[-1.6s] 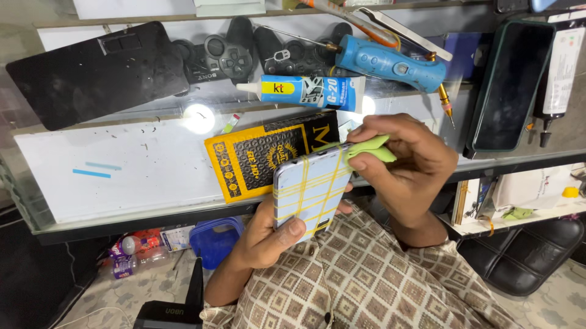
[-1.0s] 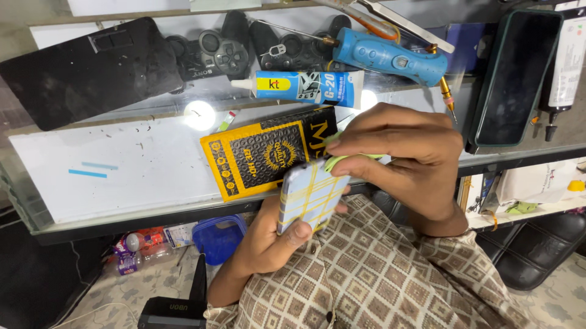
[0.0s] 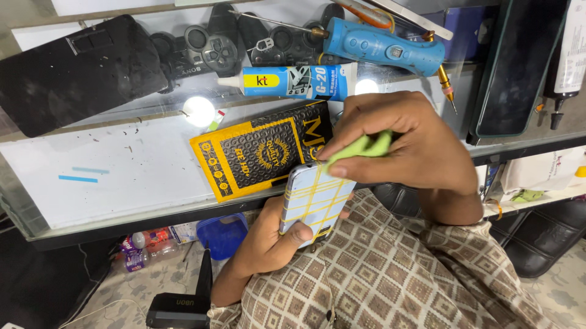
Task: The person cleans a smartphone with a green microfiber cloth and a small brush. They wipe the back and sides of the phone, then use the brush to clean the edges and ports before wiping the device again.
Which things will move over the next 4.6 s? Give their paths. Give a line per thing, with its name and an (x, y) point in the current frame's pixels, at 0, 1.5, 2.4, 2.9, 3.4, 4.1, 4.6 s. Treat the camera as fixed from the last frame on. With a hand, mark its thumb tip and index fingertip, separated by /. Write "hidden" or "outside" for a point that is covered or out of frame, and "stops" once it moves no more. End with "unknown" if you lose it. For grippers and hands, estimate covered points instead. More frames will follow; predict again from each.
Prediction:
smartphone wrapped in yellow rubber bands: (316, 201) (286, 187) (312, 222) (315, 224) (329, 273) (266, 218) (180, 249)
green microfiber cloth: (362, 149) (341, 169) (352, 192) (344, 193) (374, 205) (356, 230) (336, 152)
left hand: (315, 227)/(333, 194) (307, 196)/(306, 168) (327, 219)/(309, 203) (322, 221)/(301, 206) (324, 246)/(313, 240) (302, 207)/(295, 203) (213, 250)/(177, 239)
right hand: (333, 176)/(327, 157) (335, 178)/(337, 148) (356, 201)/(344, 181) (346, 207)/(340, 182) (392, 199)/(381, 199) (348, 260)/(341, 229) (337, 147)/(348, 122)

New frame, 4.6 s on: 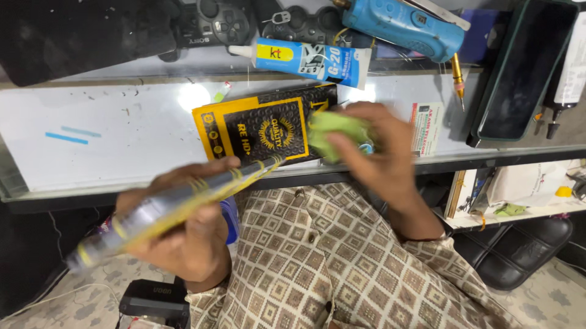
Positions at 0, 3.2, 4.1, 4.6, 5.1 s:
smartphone wrapped in yellow rubber bands: (179, 208) (236, 156) (278, 203) (272, 190) (272, 183)
green microfiber cloth: (337, 133) (318, 143) stops
small orange brush: hidden hidden (445, 319) (424, 297) (414, 269)
left hand: (211, 214)/(177, 197) (256, 165)/(249, 142) (309, 191)/(308, 175) (311, 185)/(308, 174) (310, 178)/(303, 166)

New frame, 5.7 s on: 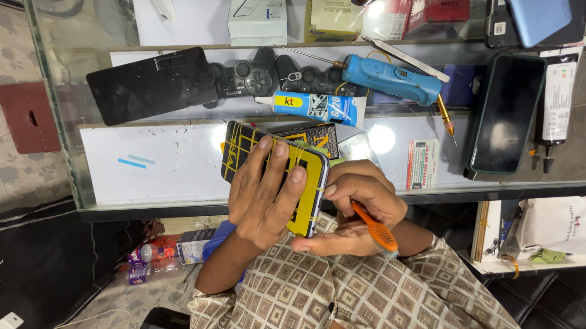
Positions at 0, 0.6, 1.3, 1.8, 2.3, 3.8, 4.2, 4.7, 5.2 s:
smartphone wrapped in yellow rubber bands: (276, 175) (288, 188) (278, 185) (272, 183) (268, 182) (265, 189) (264, 184) (263, 182) (266, 179)
small orange brush: (371, 224) (384, 252) (390, 164) (377, 159) (355, 148) (423, 166) (326, 187) (352, 183) (311, 209)
left hand: (308, 177)/(299, 164) (318, 191)/(309, 177) (317, 185)/(303, 169) (307, 182)/(294, 162) (292, 184)/(294, 162) (299, 193)/(299, 187) (295, 186)/(287, 170) (293, 180)/(284, 159) (293, 180)/(287, 159)
right hand: (305, 243)/(333, 190) (352, 293)/(371, 219) (363, 175)/(373, 177) (360, 178)/(370, 177) (356, 175)/(363, 175) (407, 177)/(420, 132) (343, 185)/(335, 181) (347, 172)/(351, 168) (320, 210)/(325, 201)

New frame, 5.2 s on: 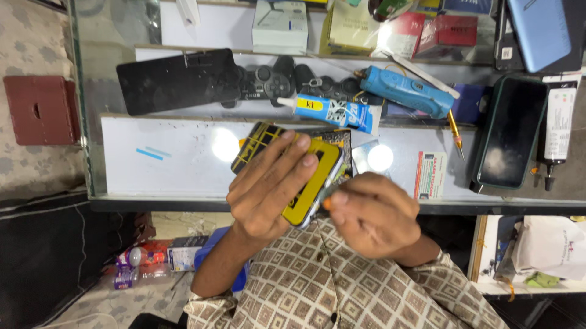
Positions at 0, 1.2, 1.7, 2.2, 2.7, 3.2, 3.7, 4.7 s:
smartphone wrapped in yellow rubber bands: (287, 172) (273, 166) (283, 169) (282, 163) (352, 200) (370, 208) (358, 202) (354, 198)
small orange brush: (328, 204) (331, 182) (339, 195) (334, 187) (423, 195) (410, 210) (393, 206) (387, 207)
left hand: (312, 175)/(311, 153) (292, 169)/(307, 144) (309, 169)/(315, 149) (308, 165)/(315, 142) (348, 206)/(363, 184) (354, 247)/(332, 200) (336, 221)/(321, 193) (324, 216)/(314, 191)
right hand: (336, 206)/(343, 197) (353, 186)/(339, 179) (358, 193)/(347, 188) (358, 187)/(342, 180) (378, 196)/(400, 167) (367, 206)/(377, 188) (354, 209)/(382, 190) (347, 196)/(374, 187)

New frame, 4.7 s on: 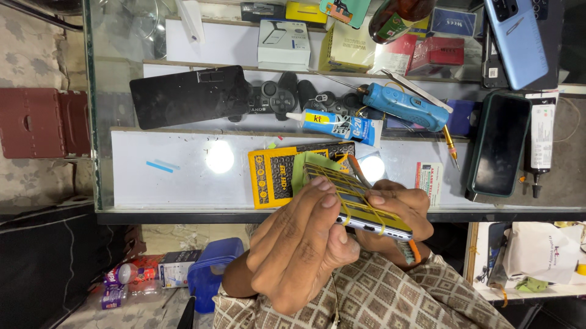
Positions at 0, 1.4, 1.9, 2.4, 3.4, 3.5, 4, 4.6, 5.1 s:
smartphone wrapped in yellow rubber bands: (357, 201) (324, 170) (294, 158) (289, 156) (280, 163) (280, 166) (287, 176) (286, 168) (274, 165)
small orange brush: (386, 210) (439, 224) (362, 177) (373, 176) hidden hidden hidden (342, 226) (357, 190)
left hand: (334, 215)/(325, 192) (318, 189)/(346, 164) (324, 160)/(326, 149) (325, 157)/(326, 147) (323, 175)/(321, 163) (320, 177)/(321, 165) (319, 185)/(316, 172) (309, 179)/(311, 159) (302, 171)/(298, 153)
right hand: (348, 202)/(374, 191) (433, 250)/(459, 186) (363, 189)/(364, 173) (364, 184)/(376, 172) (343, 204)/(342, 195) (340, 205)/(341, 195) (371, 172)/(374, 158) (339, 227)/(348, 218) (357, 197)/(359, 175)

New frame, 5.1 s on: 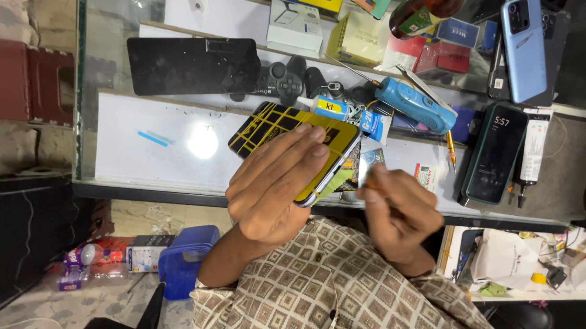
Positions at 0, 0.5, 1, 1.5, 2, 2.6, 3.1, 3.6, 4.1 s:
smartphone wrapped in yellow rubber bands: (295, 151) (302, 145) (282, 141) (286, 154) (327, 160) (337, 176) (326, 197) (324, 196) (324, 187)
green microfiber cloth: (335, 182) (335, 182) (335, 182) (335, 182) (335, 182) (302, 189) (237, 130) (187, 142) (187, 142)
small orange brush: (373, 184) (361, 170) (350, 156) (418, 142) (420, 137) stops
left hand: (322, 160)/(323, 140) (316, 168)/(332, 139) (310, 161)/(327, 137) (340, 187)/(344, 180) (360, 220)/(372, 215) (297, 220)/(295, 191) (310, 249)/(325, 155) (284, 215)/(307, 150) (293, 189)/(302, 141)
right hand: (367, 191)/(376, 169) (353, 175)/(356, 152) (348, 169)/(350, 145) (410, 140)/(431, 131) (419, 157)/(383, 128) (358, 186)/(346, 164) (345, 203)/(332, 178) (339, 197)/(324, 171) (340, 195)/(330, 169)

